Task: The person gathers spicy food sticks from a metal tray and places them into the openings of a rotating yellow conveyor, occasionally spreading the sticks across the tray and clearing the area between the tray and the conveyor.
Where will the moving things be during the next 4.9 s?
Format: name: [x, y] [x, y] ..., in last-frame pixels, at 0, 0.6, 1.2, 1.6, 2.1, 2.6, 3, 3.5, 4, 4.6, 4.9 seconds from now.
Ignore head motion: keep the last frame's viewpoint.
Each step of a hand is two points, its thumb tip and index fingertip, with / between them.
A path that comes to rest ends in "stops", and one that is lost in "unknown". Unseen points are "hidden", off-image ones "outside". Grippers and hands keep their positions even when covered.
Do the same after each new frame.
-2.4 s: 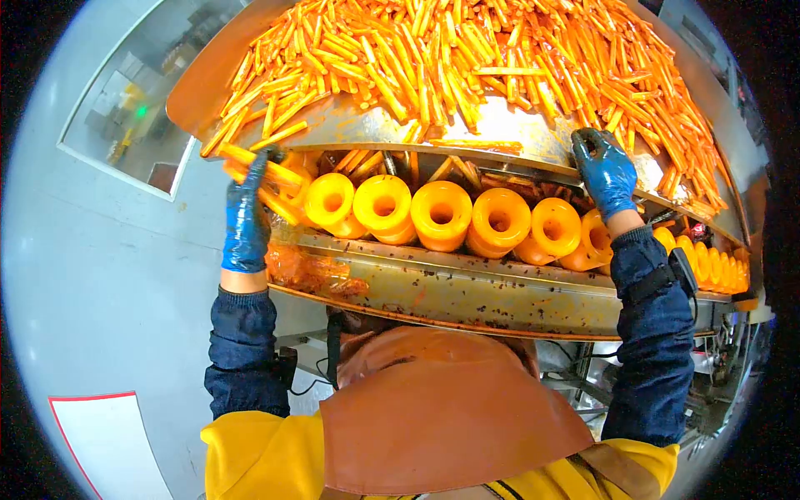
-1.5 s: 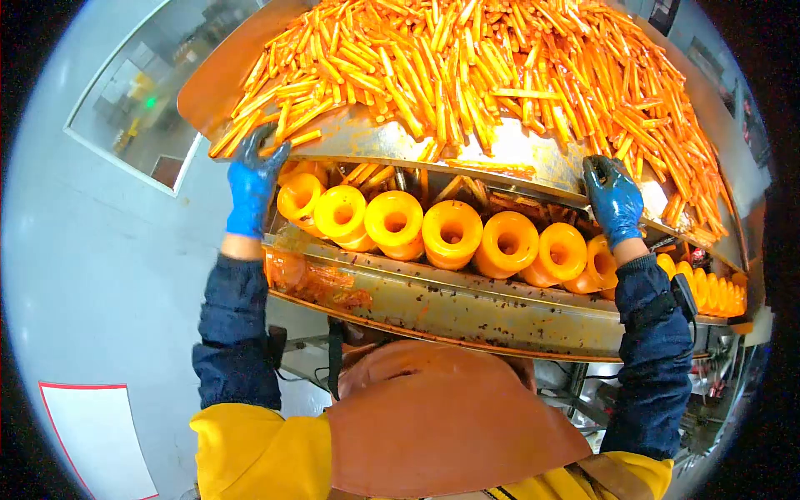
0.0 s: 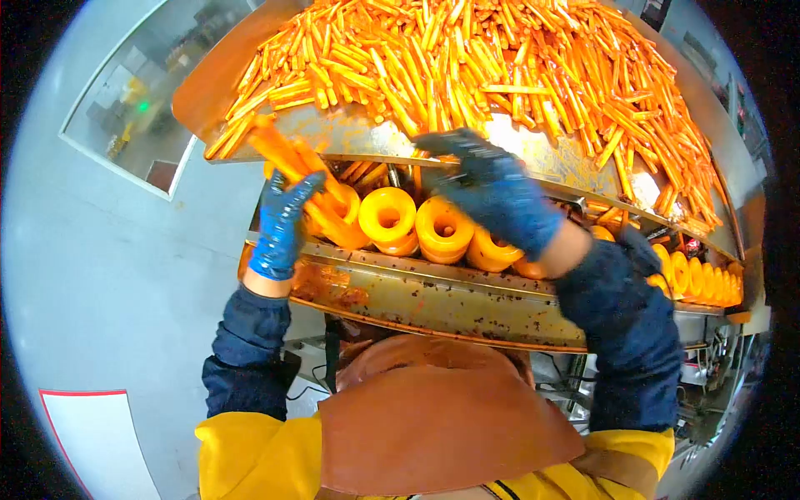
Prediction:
bunch of orange spicy sticks: [304, 179] [283, 218] [288, 215] [287, 231] [305, 165] [257, 170] [248, 161] hidden hidden hidden hidden
pair of orange spicy sticks: hidden hidden hidden [331, 155] [380, 166] hidden hidden hidden hidden hidden hidden
bunch of orange spicy sticks: hidden hidden hidden hidden hidden hidden hidden [379, 101] [438, 94] [250, 146] [312, 199]
left hand: [318, 179]/[313, 160] [295, 206]/[301, 189] [304, 210]/[302, 196] [301, 204]/[301, 192] [326, 161]/[313, 150] [284, 173]/[285, 166] [266, 154]/[270, 145] [361, 112]/[381, 78] [409, 96]/[418, 78] [240, 160]/[239, 151] [297, 200]/[293, 187]
right hand: [440, 184]/[434, 144] [349, 185]/[354, 174] [355, 197]/[351, 163] [330, 144]/[333, 144] [366, 183]/[384, 179] [478, 131]/[479, 106] [615, 160]/[618, 153] [606, 159]/[611, 157] stops

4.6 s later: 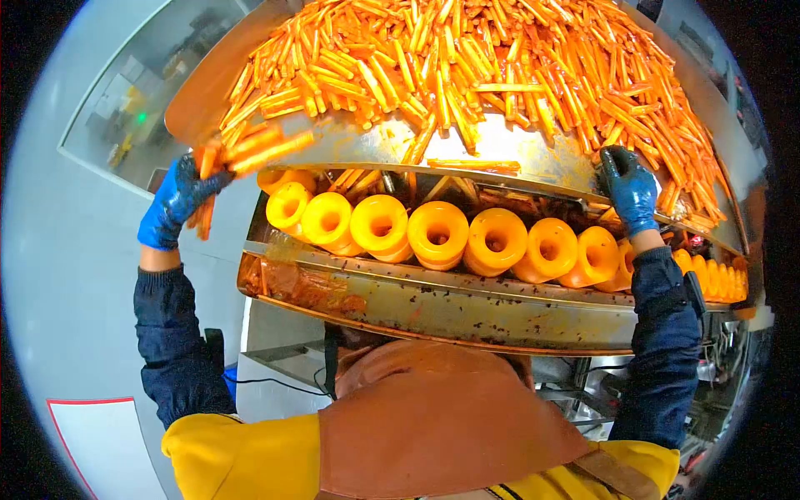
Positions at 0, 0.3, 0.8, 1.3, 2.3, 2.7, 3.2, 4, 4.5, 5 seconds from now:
bunch of orange spicy sticks: [238, 159] [302, 210] [327, 218] [277, 182] [256, 186] [261, 185] [310, 205] hidden hidden hidden
bunch of orange spicy sticks: hidden hidden hidden hidden hidden hidden hidden [393, 92] [389, 71] [277, 193]
left hand: [229, 174]/[228, 165] [287, 211]/[283, 198] [313, 227]/[332, 201] [275, 160]/[266, 154] [267, 163]/[267, 164] [279, 175]/[272, 175] [319, 221]/[318, 209] [383, 89]/[410, 78] [397, 81]/[393, 61] [288, 182]/[289, 178]

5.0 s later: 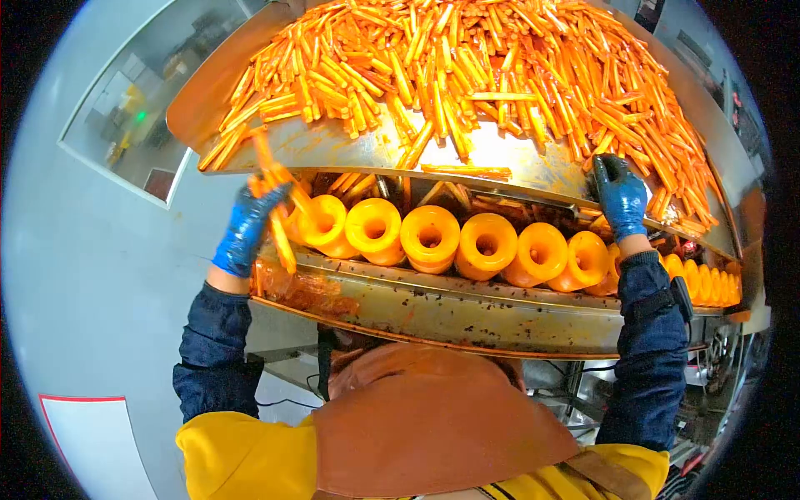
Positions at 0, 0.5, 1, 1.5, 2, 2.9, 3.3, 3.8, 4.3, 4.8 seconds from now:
bunch of orange spicy sticks: [275, 194] [268, 181] [248, 187] [286, 196] [277, 194] hidden hidden hidden hidden hidden
bunch of orange spicy sticks: hidden hidden hidden hidden hidden hidden [382, 113] [251, 144] [297, 214] [260, 194]
left hand: [286, 184]/[287, 180] [267, 167]/[270, 161] [248, 172]/[254, 164] [291, 181]/[295, 174] [301, 188]/[301, 183] [309, 143]/[312, 119] [380, 110]/[387, 102] [229, 139]/[232, 131] [300, 194]/[289, 182] [264, 173]/[270, 170]

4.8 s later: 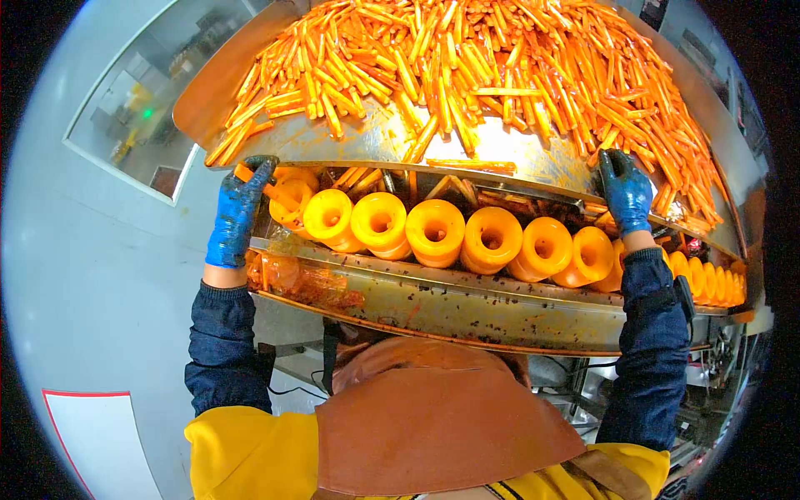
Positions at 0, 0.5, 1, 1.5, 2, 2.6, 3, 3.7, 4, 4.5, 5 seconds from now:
bunch of orange spicy sticks: [266, 187] [312, 205] hidden hidden hidden hidden hidden hidden hidden hidden hidden
bunch of orange spicy sticks: hidden hidden [374, 102] [266, 98] [324, 187] [293, 211] [288, 207] hidden hidden hidden hidden
bunch of orange spicy sticks: hidden hidden hidden hidden hidden hidden hidden hidden [370, 102] [269, 101] [321, 235]
left hand: [270, 167]/[277, 164] [309, 213]/[321, 202] [361, 104]/[380, 90] [260, 76]/[261, 70] [336, 181]/[326, 160] [314, 204]/[316, 192] [297, 189]/[299, 174] [299, 105]/[316, 79] [360, 104]/[371, 89] [269, 86]/[276, 82] [327, 216]/[326, 203]

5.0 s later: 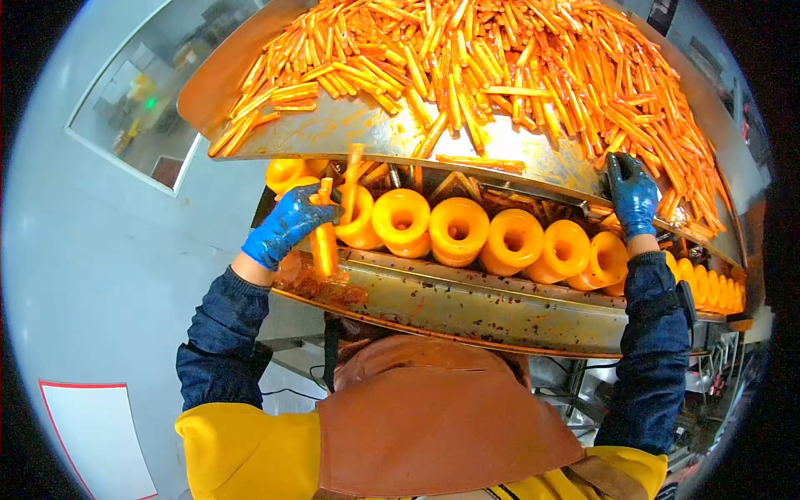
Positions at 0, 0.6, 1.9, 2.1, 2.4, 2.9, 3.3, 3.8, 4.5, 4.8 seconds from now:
bunch of orange spicy sticks: [326, 229] [310, 191] [330, 195] [356, 212] [343, 204] [309, 187] hidden hidden hidden hidden
orange spicy stick: [351, 182] [402, 192] [446, 208] [437, 230] hidden hidden hidden hidden hidden hidden
bunch of orange spicy sticks: hidden hidden hidden hidden hidden hidden hidden [381, 121] [470, 138] [480, 99]
left hand: [333, 210]/[332, 196] [314, 176]/[321, 170] [334, 177]/[341, 171] [360, 193]/[370, 189] [335, 165]/[355, 158] [312, 158]/[320, 149] [408, 166]/[407, 142] [412, 130]/[410, 128] [474, 125]/[504, 129] [468, 100]/[476, 89]
right hand: [611, 160]/[619, 160] [612, 159]/[617, 159] [457, 208]/[460, 184] [452, 230]/[459, 199] [472, 267]/[477, 243] [527, 276]/[528, 255] [592, 180]/[592, 171] [569, 156]/[573, 152] stops

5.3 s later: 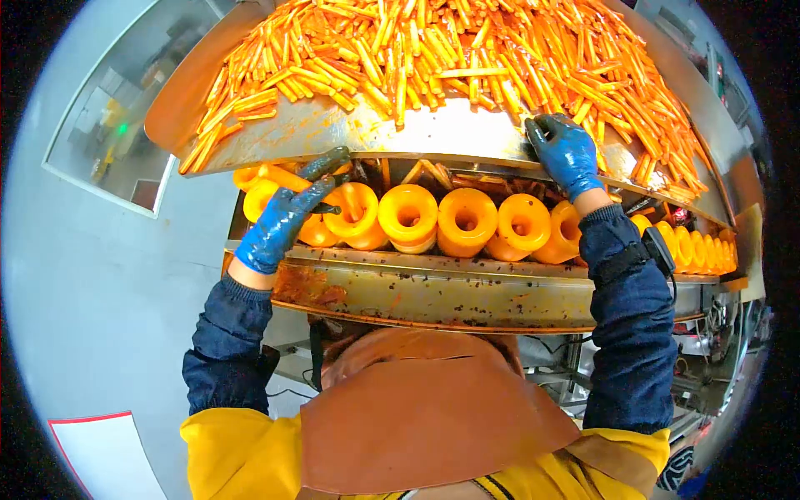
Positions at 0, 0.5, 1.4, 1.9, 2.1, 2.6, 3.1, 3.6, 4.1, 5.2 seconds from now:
bunch of orange spicy sticks: hidden hidden [401, 28] [299, 145] [356, 182] [394, 190] [394, 202] [346, 187] [318, 183] [328, 177]
left hand: [325, 180]/[336, 159] [322, 181]/[328, 167] [411, 34]/[414, 20] [285, 131]/[290, 117] [362, 168]/[357, 149] [404, 198]/[393, 163] [411, 189]/[406, 177] [373, 173]/[368, 163] [325, 154]/[326, 155] [362, 185]/[351, 173]
right hand: [529, 125]/[538, 124] [530, 125]/[538, 125] [531, 125]/[540, 129] [529, 124]/[538, 126] [530, 124]/[539, 127] [410, 207]/[415, 173] [431, 218]/[433, 186] [440, 206]/[441, 190] [471, 227]/[468, 211] [528, 311]/[529, 301]

